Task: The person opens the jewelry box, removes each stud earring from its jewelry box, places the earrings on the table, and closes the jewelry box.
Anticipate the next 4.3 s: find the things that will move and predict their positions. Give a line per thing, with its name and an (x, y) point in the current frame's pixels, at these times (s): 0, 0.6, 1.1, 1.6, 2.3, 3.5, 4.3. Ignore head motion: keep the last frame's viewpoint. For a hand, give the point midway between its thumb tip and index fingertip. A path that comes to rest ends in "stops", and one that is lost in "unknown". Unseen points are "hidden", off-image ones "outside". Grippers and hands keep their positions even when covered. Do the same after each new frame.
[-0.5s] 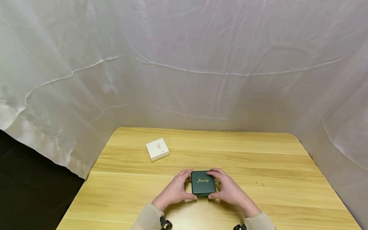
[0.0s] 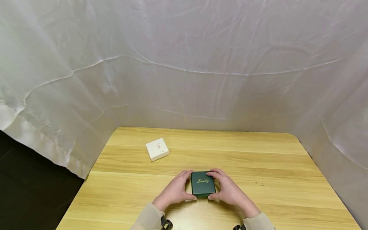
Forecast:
dark green jewelry box lid with gold lettering: (203, 183) (203, 184) (203, 185) (203, 185) (203, 185) (223, 185) (243, 182)
dark green jewelry box base with black lining: (202, 197) (202, 197) (202, 197) (202, 197) (203, 198) (223, 198) (243, 195)
left hand: (196, 184) (196, 184) (196, 185) (196, 183) (196, 180) (214, 179) (233, 181)
right hand: (207, 185) (207, 185) (207, 186) (206, 185) (210, 182) (230, 182) (251, 180)

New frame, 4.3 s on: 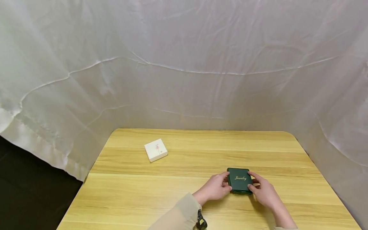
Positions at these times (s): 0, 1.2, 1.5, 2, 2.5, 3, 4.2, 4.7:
white jewelry box lid with pink flamingo print: (156, 149) (156, 149) (156, 149) (156, 149) (156, 149) (156, 149) (156, 150) (162, 155)
white jewelry box base with black lining: (158, 158) (158, 158) (158, 158) (158, 158) (158, 158) (156, 158) (157, 160) (162, 165)
left hand: (232, 180) (233, 178) (226, 176) (203, 172) (177, 167) (153, 156) (152, 149) (158, 154)
right hand: (249, 178) (252, 177) (250, 174) (229, 169) (207, 168) (191, 163) (175, 156) (171, 155)

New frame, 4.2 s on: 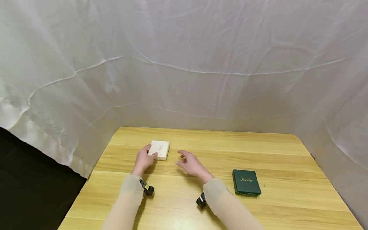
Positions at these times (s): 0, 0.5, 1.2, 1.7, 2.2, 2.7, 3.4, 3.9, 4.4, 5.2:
white jewelry box lid with pink flamingo print: (159, 149) (165, 154) (175, 156) (186, 160) (193, 170) (197, 178) stops
white jewelry box base with black lining: (160, 159) (165, 165) (175, 167) (185, 172) (193, 182) (197, 191) stops
left hand: (155, 149) (161, 153) (169, 156) (179, 160) (184, 169) (189, 178) (190, 181) (188, 180) (190, 179) (191, 181)
right hand: (178, 156) (174, 155) (183, 155) (195, 159) (202, 169) (206, 177) (207, 179) (207, 177) (202, 181) (204, 182)

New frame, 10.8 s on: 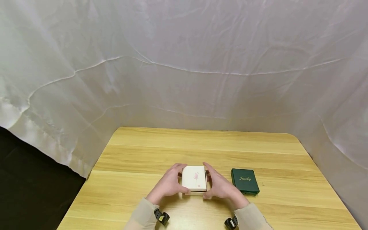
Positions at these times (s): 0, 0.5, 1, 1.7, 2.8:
white jewelry box lid with pink flamingo print: (194, 178) (184, 172) (173, 159) (175, 157) (174, 156)
left hand: (189, 178) (179, 172) (169, 161) (171, 157) (170, 154)

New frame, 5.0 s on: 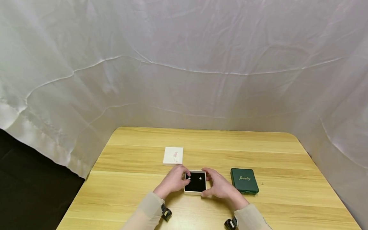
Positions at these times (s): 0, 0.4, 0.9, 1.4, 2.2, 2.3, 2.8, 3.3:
small silver star stud earring: (189, 178) (189, 178) (190, 179) (190, 179) (189, 179) (188, 178) (169, 175) (160, 175)
left hand: (191, 179) (190, 179) (190, 179) (190, 181) (189, 181) (188, 179) (169, 175) (161, 175)

